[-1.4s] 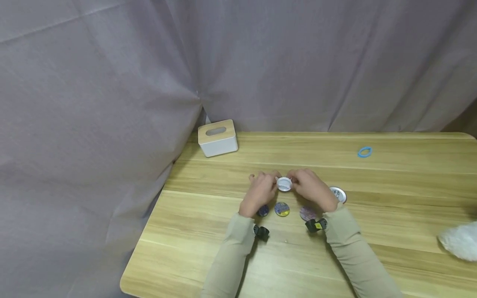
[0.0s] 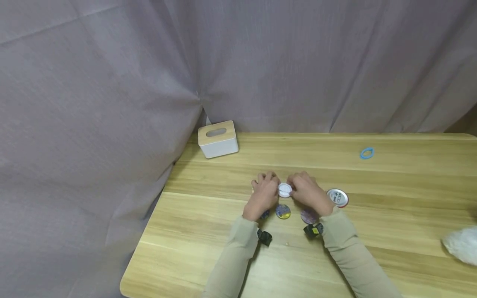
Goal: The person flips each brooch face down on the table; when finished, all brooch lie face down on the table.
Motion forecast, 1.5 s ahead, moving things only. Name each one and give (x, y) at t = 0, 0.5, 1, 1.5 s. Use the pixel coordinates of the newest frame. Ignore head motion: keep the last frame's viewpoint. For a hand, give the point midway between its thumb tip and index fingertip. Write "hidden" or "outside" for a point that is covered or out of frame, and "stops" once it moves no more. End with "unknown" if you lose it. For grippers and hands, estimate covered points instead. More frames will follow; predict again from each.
left hand: (285, 188) (286, 188) (282, 181) (274, 182)
right hand: (298, 190) (298, 190) (294, 185) (283, 182)

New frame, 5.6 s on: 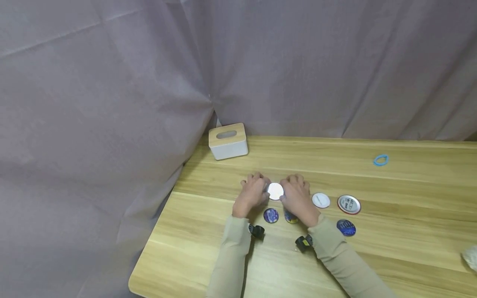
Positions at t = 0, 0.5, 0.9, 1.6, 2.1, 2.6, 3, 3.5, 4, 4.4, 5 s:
left hand: (277, 190) (277, 190) (275, 187) (272, 192) (272, 209) (272, 214) (274, 216) (275, 214) (274, 213) stops
right hand: (289, 191) (288, 192) (287, 190) (280, 205) (282, 217) (282, 218) (283, 219) (284, 217) (284, 212) (283, 208) (282, 207)

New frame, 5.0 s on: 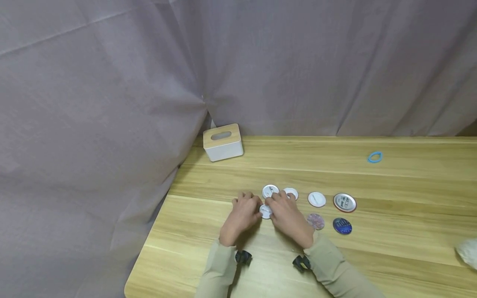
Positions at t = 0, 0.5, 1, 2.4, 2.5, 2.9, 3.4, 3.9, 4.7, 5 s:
left hand: (269, 210) (268, 210) (277, 206) (288, 214) (288, 214) (288, 214) (289, 210) (288, 211) (289, 211) (297, 209)
right hand: (278, 207) (278, 210) (286, 202) (301, 218) (302, 217) (300, 216) (300, 213) (301, 213) (303, 208) (311, 203)

